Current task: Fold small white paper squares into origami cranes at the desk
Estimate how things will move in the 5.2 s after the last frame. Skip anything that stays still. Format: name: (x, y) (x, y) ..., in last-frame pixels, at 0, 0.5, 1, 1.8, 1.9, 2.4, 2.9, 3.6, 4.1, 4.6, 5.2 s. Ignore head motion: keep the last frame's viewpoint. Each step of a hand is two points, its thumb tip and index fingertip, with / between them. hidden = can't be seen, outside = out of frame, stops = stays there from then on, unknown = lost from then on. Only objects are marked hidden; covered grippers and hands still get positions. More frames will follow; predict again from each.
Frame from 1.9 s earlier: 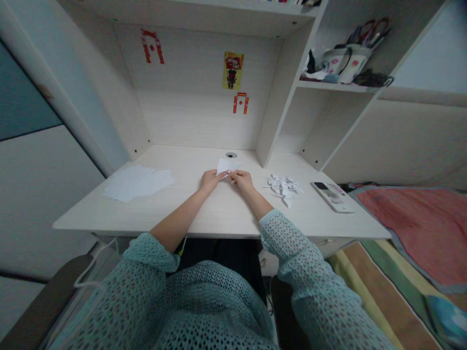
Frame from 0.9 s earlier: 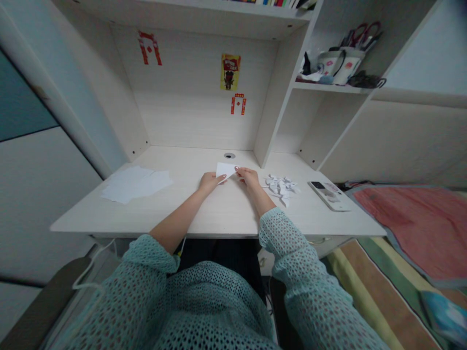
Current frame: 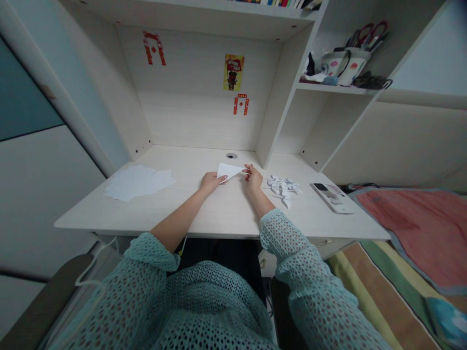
left hand: (228, 177)/(226, 180) (226, 176)/(223, 177) (226, 174)/(223, 175) (225, 173)/(225, 174) (226, 173)/(226, 174) (227, 172)/(227, 173) (227, 171)/(225, 175) (219, 165)/(219, 170) (214, 163)/(214, 168) (212, 164)/(213, 170) (209, 164)/(212, 170)
right hand: (252, 163)/(245, 165) (229, 177)/(232, 174) (229, 178)/(230, 179) (228, 173)/(228, 177) (228, 174)/(228, 177) (227, 175)/(229, 182) (225, 176)/(229, 183) (224, 177)/(225, 181) (223, 180)/(227, 186) stops

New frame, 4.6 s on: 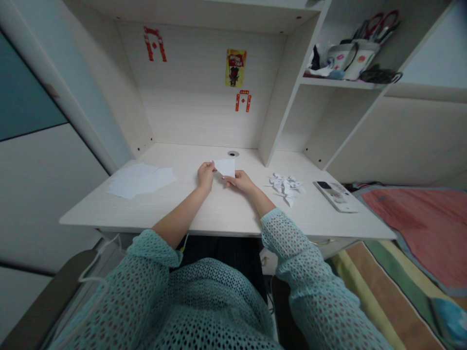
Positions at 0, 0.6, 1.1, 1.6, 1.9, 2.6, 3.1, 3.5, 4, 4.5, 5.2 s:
small white paper square: (226, 167) (225, 167) (224, 168) (219, 167) (216, 171) (217, 169) (235, 152) (224, 165) (226, 169) stops
left hand: (213, 162)/(214, 168) (210, 162)/(213, 169) (208, 162)/(212, 168) (202, 160)/(206, 167) (193, 162)/(200, 165) (194, 156)/(198, 160) (202, 158)/(208, 164) (218, 163)/(220, 172) (219, 162)/(223, 171) (220, 161)/(224, 168) (219, 165)/(217, 173)
right hand: (224, 178)/(228, 185) (223, 179)/(227, 186) (222, 180)/(226, 186) (223, 182)/(226, 187) (222, 185)/(226, 189) (225, 181)/(227, 185) (236, 166)/(233, 169) (228, 172)/(228, 180) (231, 170)/(232, 171) (236, 166)/(235, 169) (238, 168)/(235, 167)

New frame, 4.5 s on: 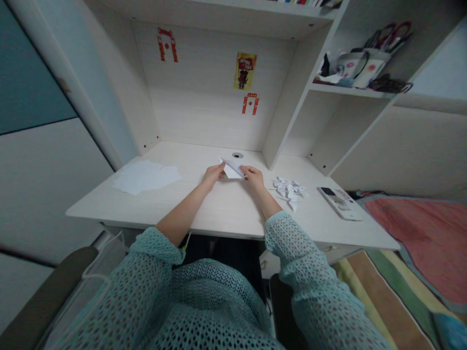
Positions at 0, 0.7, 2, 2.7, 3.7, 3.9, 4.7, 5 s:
left hand: (226, 162)/(229, 169) (224, 165)/(222, 174) (224, 174)/(226, 172) (220, 160)/(225, 160) (232, 171)/(232, 167) (231, 171)/(232, 167) (230, 170)/(231, 165) (228, 167)/(228, 163)
right hand: (241, 167)/(240, 170) (243, 169)/(240, 168) (242, 166)/(244, 172) (237, 170)/(241, 166) (237, 168)/(236, 164) (237, 168)/(236, 164) (237, 168)/(237, 163) (231, 171)/(232, 175)

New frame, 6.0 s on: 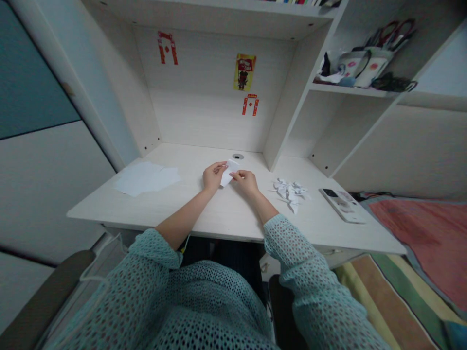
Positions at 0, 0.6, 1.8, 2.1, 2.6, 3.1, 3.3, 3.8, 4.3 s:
left hand: (227, 166)/(227, 163) (230, 167)/(226, 162) (232, 171)/(230, 170) (230, 173)/(228, 172) stops

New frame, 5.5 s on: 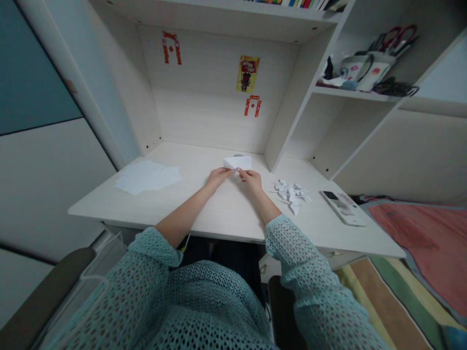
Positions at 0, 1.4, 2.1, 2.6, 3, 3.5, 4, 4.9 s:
small white paper square: (238, 162) (231, 162) (234, 165) (236, 166) (228, 172) (237, 164) stops
left hand: (235, 171)/(233, 169) (228, 167)/(229, 171) (231, 169)/(230, 173) (232, 168)/(231, 174) (208, 158)/(210, 160) (229, 167)/(229, 168) (225, 164)/(226, 165) (232, 169)/(229, 175)
right hand: (238, 169)/(238, 174) (235, 170)/(231, 176) (232, 174)/(233, 179) (233, 174)/(231, 178) (229, 180)/(229, 184) (234, 172)/(232, 175) (230, 175)/(228, 178) (231, 174)/(230, 178)

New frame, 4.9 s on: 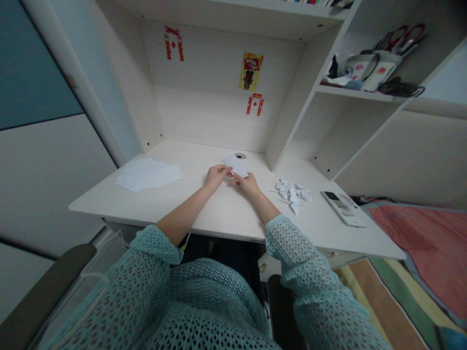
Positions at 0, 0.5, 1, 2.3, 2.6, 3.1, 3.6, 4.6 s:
small white paper square: (236, 165) (232, 168) (229, 165) (227, 169) (230, 166) (232, 167) (237, 171) (233, 169)
left hand: (233, 168)/(231, 174) (224, 162)/(221, 170) (221, 159)/(221, 167) (219, 161)/(218, 160) (221, 163)/(220, 158) (224, 164)/(223, 162) (232, 166)/(228, 172) (226, 163)/(225, 168)
right hand: (233, 173)/(231, 177) (229, 178)/(227, 181) (232, 173)/(233, 183) (237, 171)/(237, 176) (241, 169)/(238, 168) (244, 167)/(240, 166) (250, 163)/(244, 169) (245, 165)/(246, 161)

